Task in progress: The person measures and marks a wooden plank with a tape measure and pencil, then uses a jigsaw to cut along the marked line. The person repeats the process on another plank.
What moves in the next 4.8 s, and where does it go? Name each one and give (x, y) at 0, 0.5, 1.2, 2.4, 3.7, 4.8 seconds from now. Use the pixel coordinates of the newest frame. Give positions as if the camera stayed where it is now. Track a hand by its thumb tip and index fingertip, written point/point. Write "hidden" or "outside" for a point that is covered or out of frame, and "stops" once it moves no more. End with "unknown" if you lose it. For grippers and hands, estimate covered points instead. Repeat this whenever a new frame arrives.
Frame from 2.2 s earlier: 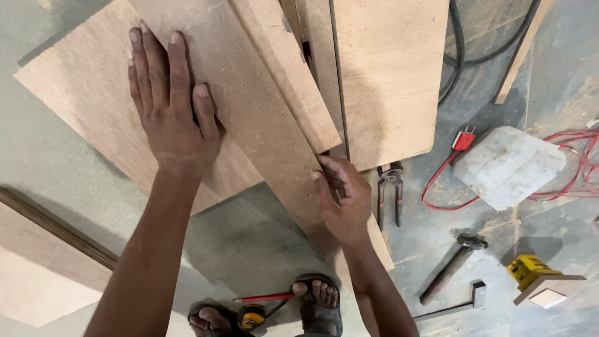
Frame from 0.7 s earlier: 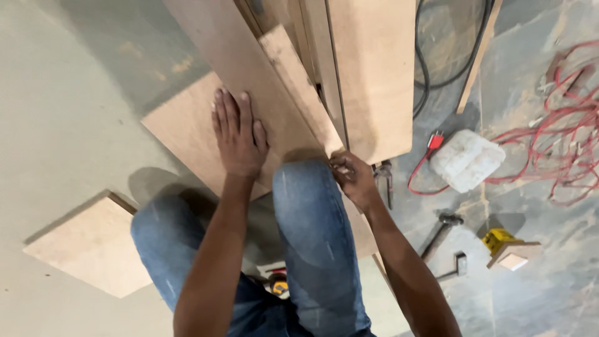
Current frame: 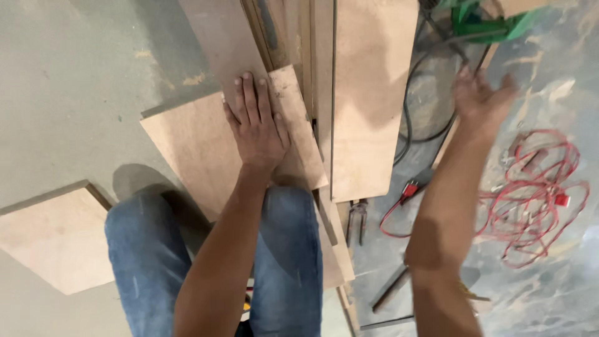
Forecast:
green circular saw: (491, 17) outside (398, 210) (367, 219) (347, 131) (423, 20)
long brown wooden plank: (255, 108) (260, 119) stops
left hand: (277, 113)/(259, 80) (284, 121)/(267, 89) (272, 123)/(259, 94) (279, 128)/(264, 97) (282, 124)/(266, 92) (280, 120)/(264, 87)
right hand: (513, 72)/(478, 64) (548, 9)/outside (419, 237)/(415, 235) (363, 248)/(370, 246) (342, 155)/(351, 157) (508, 20)/(479, 29)

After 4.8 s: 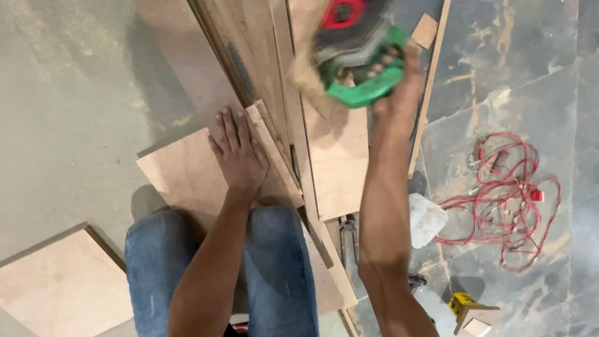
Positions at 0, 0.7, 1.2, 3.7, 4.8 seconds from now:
green circular saw: (356, 51) (432, 90) (376, 161) stops
long brown wooden plank: (234, 131) (234, 131) (274, 231) (254, 246) (254, 246)
plywood panel with dark corner marks: (217, 173) (217, 173) (191, 208) (177, 226) (186, 248)
plain plywood panel: (61, 286) (61, 286) (61, 286) hidden outside
left hand: (254, 139)/(238, 113) (254, 135)/(240, 109) (249, 151)/(244, 134) unknown
right hand: (413, 44)/(396, 53) (463, 112)/(452, 110) (285, 272)/(315, 244) (175, 193)/(162, 162) (179, 203)/(158, 173)

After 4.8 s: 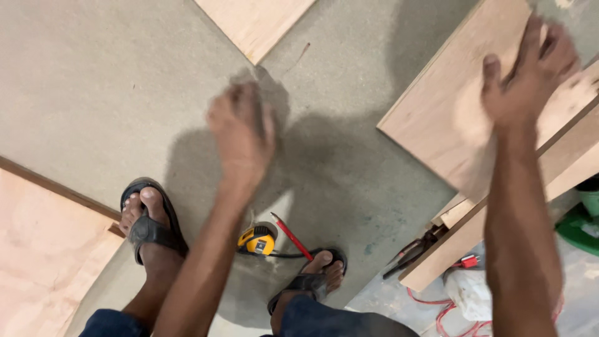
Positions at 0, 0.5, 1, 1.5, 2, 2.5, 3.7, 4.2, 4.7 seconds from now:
plywood panel with dark corner marks: (491, 98) (397, 92) (365, 58) (344, 54) (312, 93) (313, 91) (319, 88) (304, 91) (303, 93)
plain plywood panel: (255, 17) (255, 17) (255, 17) (255, 17) outside outside hidden outside outside
left hand: (274, 111)/(254, 83) (347, 158)/(324, 133) (269, 75)/(243, 53) (252, 50)/(240, 33) (222, 44)/(218, 25) (230, 43)/(219, 23) (234, 41)/(221, 21) (227, 44)/(218, 25) (227, 45)/(220, 27)
right hand: (487, 62)/(534, 17) (419, 42)/(482, 11) outside outside (374, 13)/outside (375, 12)/outside (380, 36)/(396, 0) (369, 22)/outside (367, 26)/outside

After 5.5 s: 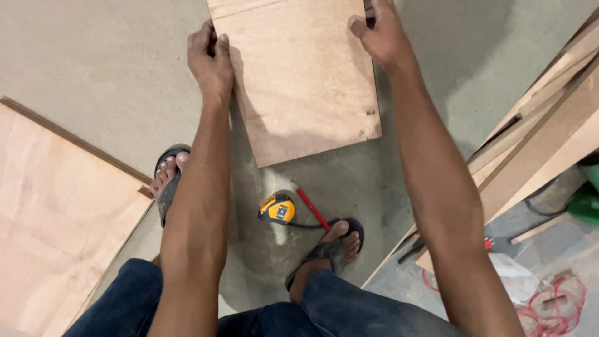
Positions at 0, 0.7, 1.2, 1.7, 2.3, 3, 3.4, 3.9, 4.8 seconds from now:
plywood panel with dark corner marks: (299, 77) (364, 107) stops
plain plywood panel: (239, 5) outside stops
red pencil: (312, 208) (329, 194) (524, 144) (380, 79) (350, 79) (415, 43) (445, 32) (399, 116) (457, 88)
right hand: (353, 17)/outside (329, 187)/(321, 171) (480, 122)/(477, 102) (352, 80)/(349, 72) (325, 83)/(314, 73) (383, 42)/(379, 37) (406, 27)/(401, 17) (371, 95)/(370, 86) (429, 69)/(428, 62)

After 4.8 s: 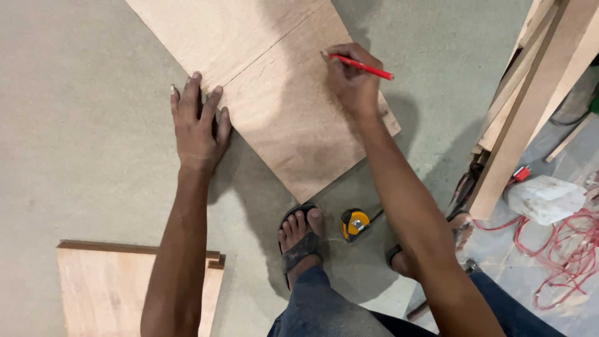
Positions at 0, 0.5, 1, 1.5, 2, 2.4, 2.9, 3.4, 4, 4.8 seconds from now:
red pencil: (358, 66) (387, 85) (382, 110) (339, 98) (349, 109) (373, 109) (237, 47) (244, 56) outside outside
left hand: (224, 110)/(219, 89) (216, 108)/(211, 89) (225, 109)/(213, 88) (227, 114)/(212, 90) (227, 113)/(211, 89) (223, 109)/(207, 84) (212, 110)/(194, 85) (215, 108)/(197, 85) (219, 108)/(200, 83) (218, 105)/(197, 79)
right hand: (332, 56)/(328, 51) (367, 85)/(362, 79) (362, 100)/(357, 92) (316, 90)/(314, 82) (330, 100)/(328, 93) (342, 99)/(342, 93) (215, 61)/(207, 56) (221, 65)/(213, 60) outside outside

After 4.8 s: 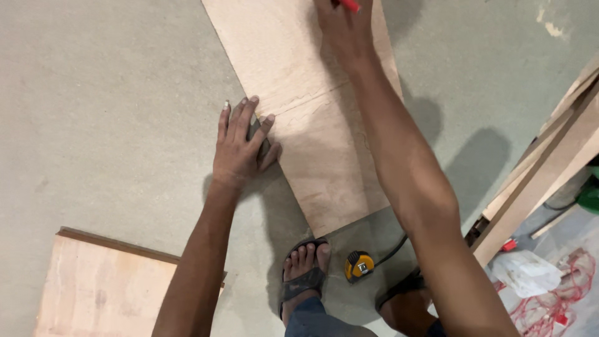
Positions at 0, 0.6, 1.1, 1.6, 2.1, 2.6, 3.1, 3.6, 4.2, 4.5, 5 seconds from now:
plywood panel with dark corner marks: (339, 150) (339, 150) (339, 150) (333, 164) (341, 164) (329, 148) (338, 133) (330, 128) (342, 160) stops
plain plywood panel: (285, 42) (285, 42) (285, 42) (285, 42) (298, 71) (319, 62) hidden hidden hidden hidden hidden
red pencil: (347, 4) (345, 153) (401, 193) (409, 147) (412, 123) (399, 120) (412, 114) (362, 285) (377, 257) (354, 260) (414, 226)
yellow and black tape measure: (359, 266) (359, 266) (359, 266) (359, 266) (359, 266) (359, 266) (359, 266) (354, 278) (345, 243) (326, 247) (392, 219)
left hand: (279, 146)/(270, 120) (275, 148)/(270, 123) (287, 144)/(268, 117) (299, 158)/(265, 135) (305, 155)/(263, 128) (291, 106)/(266, 66) (286, 78)/(269, 44) (283, 81)/(266, 44) (327, 222)/(327, 220) (307, 240)/(311, 239) (251, 212)/(253, 214)
right hand: outside/(326, 5) (338, 130)/(337, 122) (396, 177)/(407, 164) (393, 136)/(407, 127) (395, 112)/(407, 106) (398, 103)/(404, 103) (401, 102)/(414, 102) (364, 284)/(349, 269) (346, 260)/(362, 242) (321, 265)/(341, 249) (385, 221)/(402, 211)

